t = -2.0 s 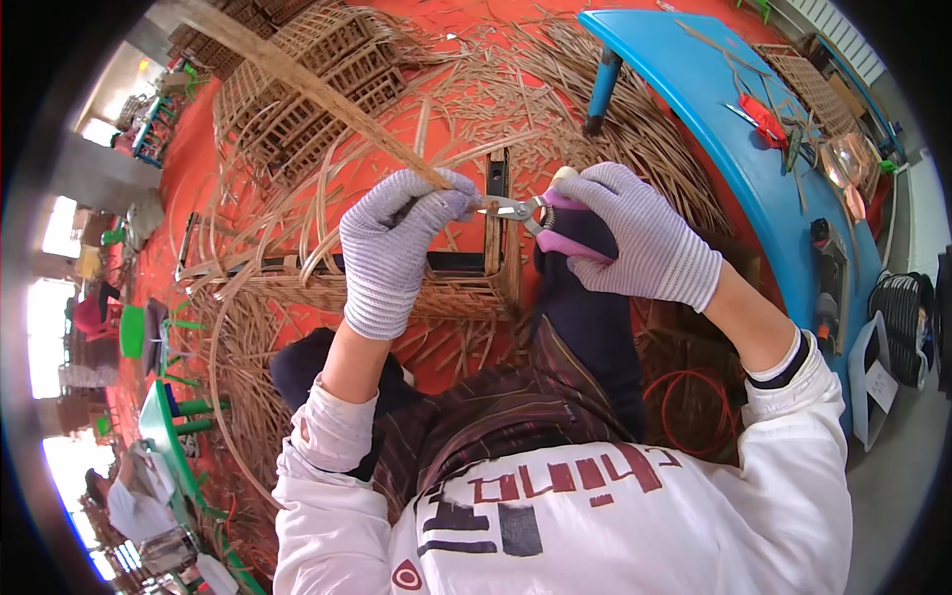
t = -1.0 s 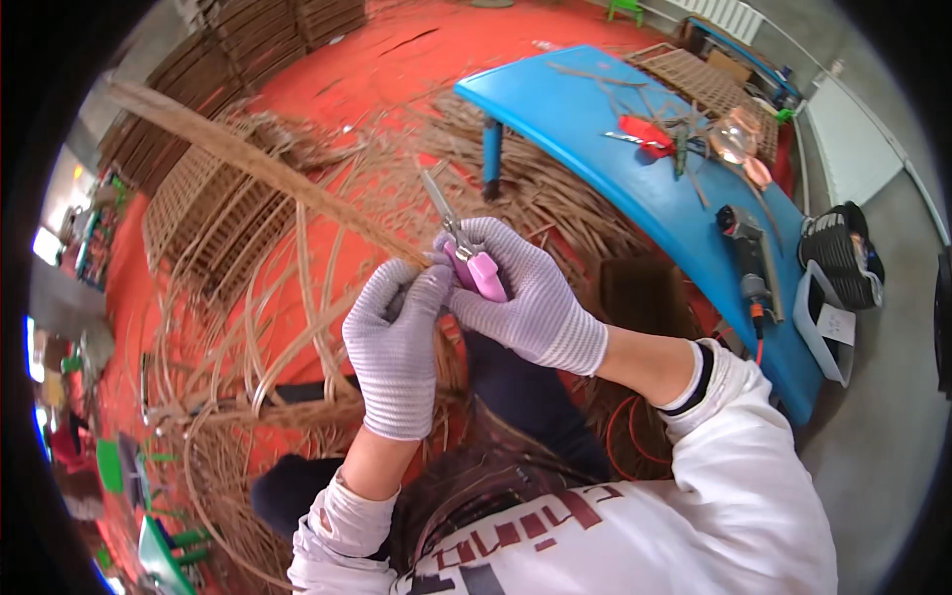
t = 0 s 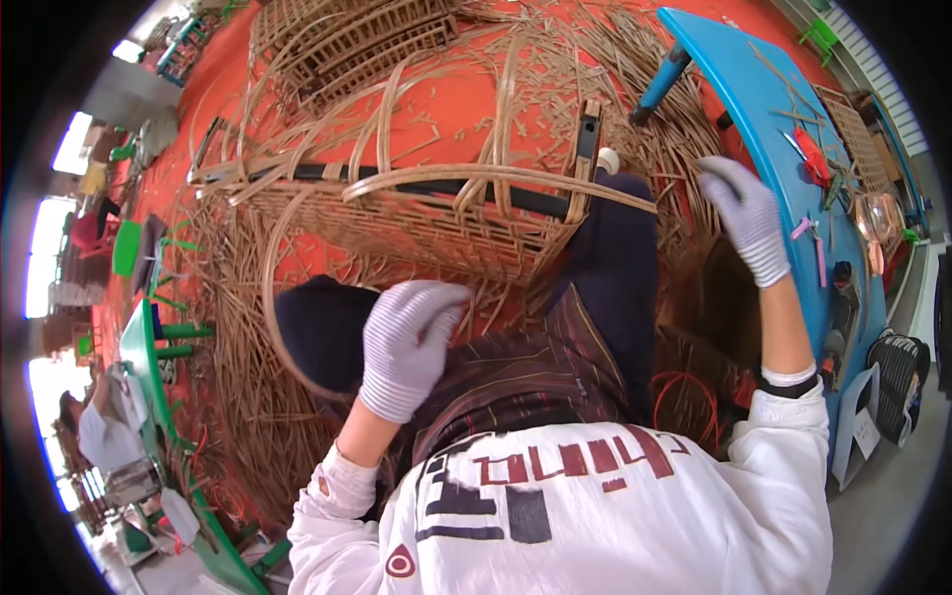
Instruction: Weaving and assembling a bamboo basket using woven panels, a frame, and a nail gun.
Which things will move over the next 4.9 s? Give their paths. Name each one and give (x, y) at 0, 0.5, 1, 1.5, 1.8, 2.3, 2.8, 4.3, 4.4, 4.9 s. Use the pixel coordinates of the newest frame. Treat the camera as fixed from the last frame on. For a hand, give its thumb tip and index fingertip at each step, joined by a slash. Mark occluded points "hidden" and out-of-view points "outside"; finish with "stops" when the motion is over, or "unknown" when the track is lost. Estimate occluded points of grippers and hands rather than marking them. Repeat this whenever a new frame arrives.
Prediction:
woven basket with metal frame: (424, 223) (386, 219) (388, 166) (426, 132) (451, 143) (469, 148) (462, 156) (436, 178) (434, 177) (429, 159)
left hand: (444, 310)/(456, 295) (335, 275)/(330, 259) (339, 261)/(334, 251) (353, 248)/(356, 241) (370, 243)/(372, 241) (444, 225)/(447, 237) (440, 190)/(449, 197) (297, 235)/(293, 212) (311, 250)/(307, 228) (455, 274)/(438, 243)
right hand: (706, 181)/(704, 163) (565, 220)/(575, 168) (573, 104)/(573, 84) (590, 35)/(592, 21) (589, 36)/(595, 29) (582, 206)/(583, 213) (552, 193)/(556, 199) (494, 237)/(486, 194) (498, 235)/(492, 190) (515, 220)/(505, 171)

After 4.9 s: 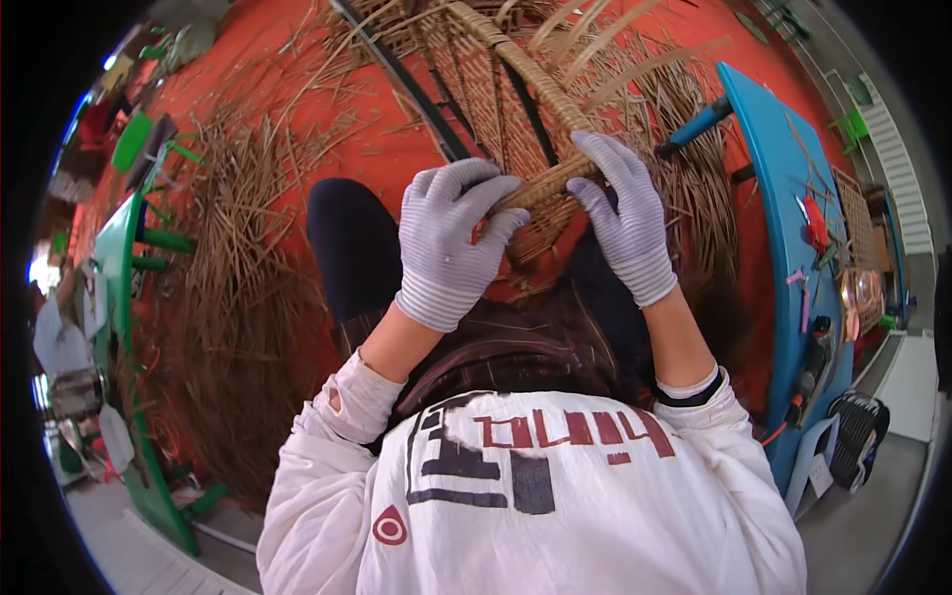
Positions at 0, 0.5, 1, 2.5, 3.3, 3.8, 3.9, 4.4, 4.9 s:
woven basket with metal frame: (498, 112) (477, 99) (448, 98) (445, 128) (555, 161) (539, 163) (534, 162) (564, 209) (598, 219)
left hand: (509, 214)/(509, 177) (495, 224)/(499, 185) (504, 220)/(497, 180) (429, 65)/(395, 75) (516, 198)/(544, 151) (492, 191)/(530, 147) (464, 193)/(503, 143) (453, 259)/(476, 219) (461, 257)/(462, 239)
right hand: (576, 183)/(583, 137) (568, 191)/(584, 141) (573, 189)/(574, 164) (499, 237)/(517, 196) (714, 153)/(704, 141) (617, 189)/(636, 165) (614, 198)/(637, 175) (609, 254)/(639, 228) (820, 232)/(819, 230)

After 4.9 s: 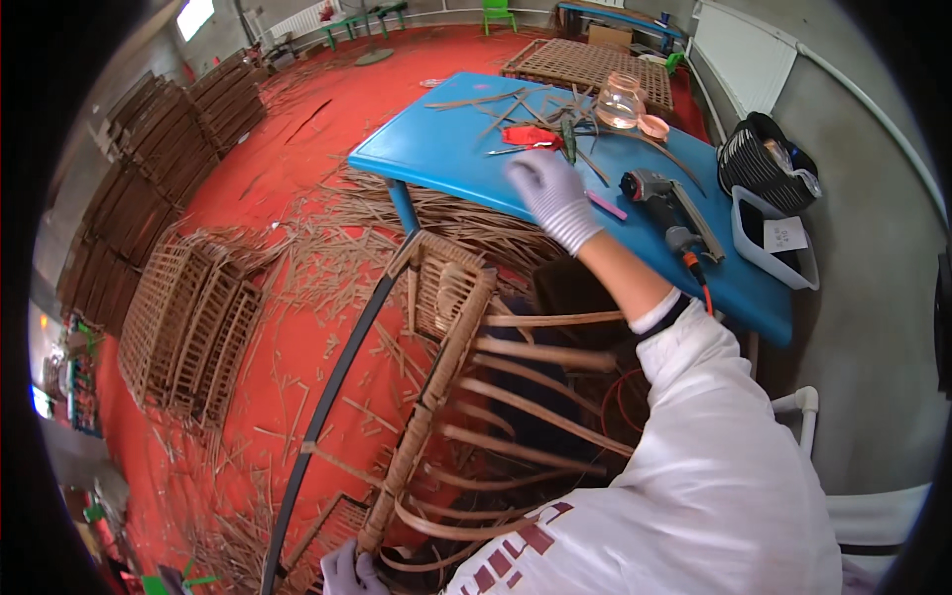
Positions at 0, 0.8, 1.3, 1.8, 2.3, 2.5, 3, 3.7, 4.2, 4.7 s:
woven basket with metal frame: (409, 409) (417, 398) (385, 456) (359, 466) (279, 464) (254, 460) (248, 498) (286, 556) (282, 570) (288, 566)
left hand: (363, 556)/(353, 546) (364, 554)/(363, 555) (371, 546)/(365, 540) (356, 545)/(328, 533) outside outside outside outside unknown
right hand: (513, 178)/(514, 175) (595, 185)/(598, 181) (609, 169)/(620, 170) (590, 157)/(602, 151) (433, 211)/(439, 201) (412, 280)/(419, 274) (417, 403)/(423, 401) (422, 428)/(424, 424) (422, 476)/(423, 470) (463, 467)/(461, 465)

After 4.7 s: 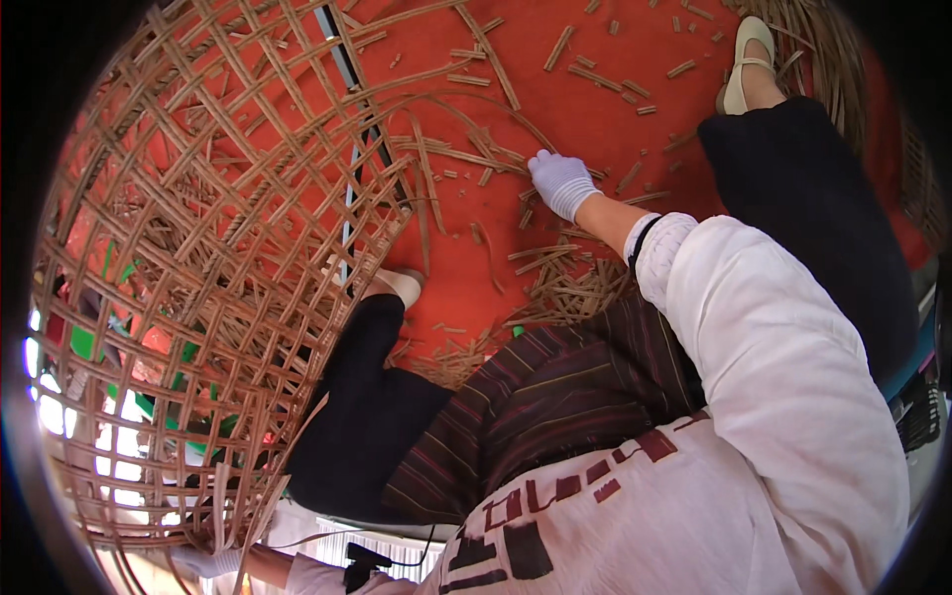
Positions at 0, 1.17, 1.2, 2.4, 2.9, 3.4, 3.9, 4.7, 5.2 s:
woven basket with metal frame: (208, 268) (177, 201) (175, 205) outside outside outside outside outside outside
short bamboo strip: (489, 57) (477, 56) (472, 59) hidden hidden hidden hidden hidden (168, 583)
left hand: (172, 543)/(171, 536) (179, 533)/(178, 524) (179, 533)/(179, 524) outside outside outside outside outside outside
right hand: (545, 177)/(540, 169) (541, 90)/(546, 81) (542, 90)/(546, 83) (588, 340)/(592, 318) (634, 494)/(634, 468) unknown

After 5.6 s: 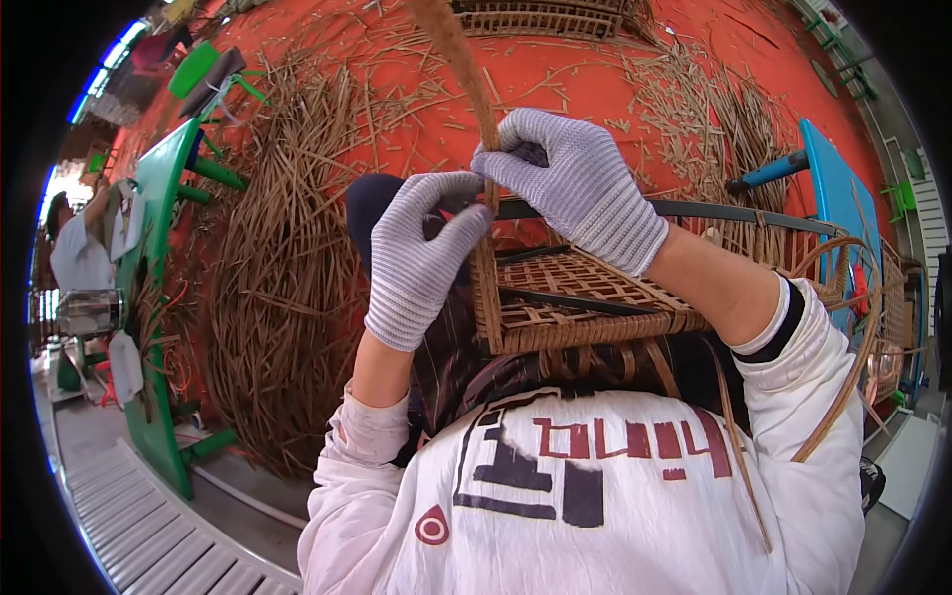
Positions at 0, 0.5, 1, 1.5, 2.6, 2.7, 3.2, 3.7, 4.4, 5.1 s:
woven basket with metal frame: (610, 290) (606, 289) (605, 293) (626, 290) (692, 236) (685, 240) (682, 260) (652, 266) (592, 273) (606, 269)
short bamboo strip: (473, 86) (481, 93) (479, 94) (521, 88) (767, 235) (760, 230) (471, 23) (469, 59) (493, 73) (474, 81)
gray pneumatic nail gun: hidden hidden hidden hidden (850, 416) (848, 421) (844, 435) (931, 353) (543, 165) (512, 172)
left hand: (481, 211)/(474, 186) (483, 232)/(466, 189) (453, 226)/(459, 200) (494, 195)/(485, 187) (448, 154)/(435, 151) (438, 155)/(426, 152) (488, 160)/(484, 153) (495, 158)/(489, 153) (502, 157)/(495, 154) (497, 146)/(496, 149)
right hand: (480, 166)/(500, 159) (482, 163)/(501, 155) (482, 159)/(506, 154) (514, 135)/(520, 119) (834, 413)/(837, 429) (830, 419)/(831, 436) (857, 427)/(855, 425) unknown

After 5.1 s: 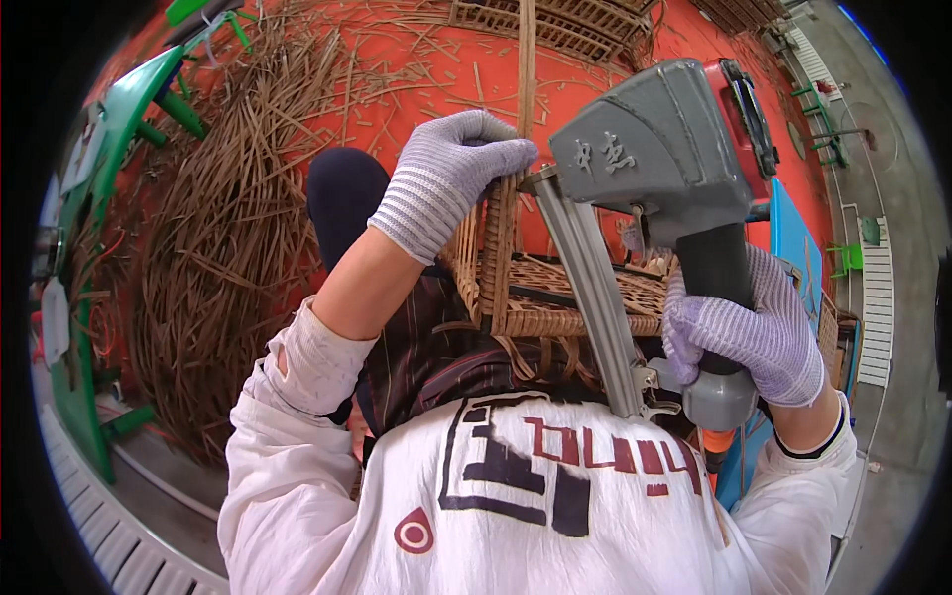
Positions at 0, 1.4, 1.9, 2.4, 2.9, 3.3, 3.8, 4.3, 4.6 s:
woven basket with metal frame: (610, 290) (608, 281) (658, 295) (649, 279) (631, 289) (597, 282) (579, 251) (556, 249) (552, 255)
short bamboo strip: (527, 74) (519, 66) (510, 29) (513, 17) (492, 87) (501, 120) (500, 133) (535, 141) (534, 142)
gray pneumatic nail gun: (669, 201) (726, 209) (818, 405) (755, 448) hidden hidden hidden hidden hidden
left hand: (529, 146)/(524, 149) (529, 143)/(519, 146) (509, 165)/(504, 140) (493, 131)/(496, 139) (491, 245)/(481, 188) (512, 278)/(489, 208) (531, 290)/(472, 207) (533, 306)/(466, 222) (534, 307)/(470, 224)
right hand: (681, 315)/(677, 305) (759, 278)/(738, 300) (796, 408)/(794, 414) (750, 448)/(758, 456) (782, 220)/(780, 186) (563, 196)/(519, 164) (565, 201)/(555, 160) (554, 244)/(540, 198) (549, 248)/(529, 197)

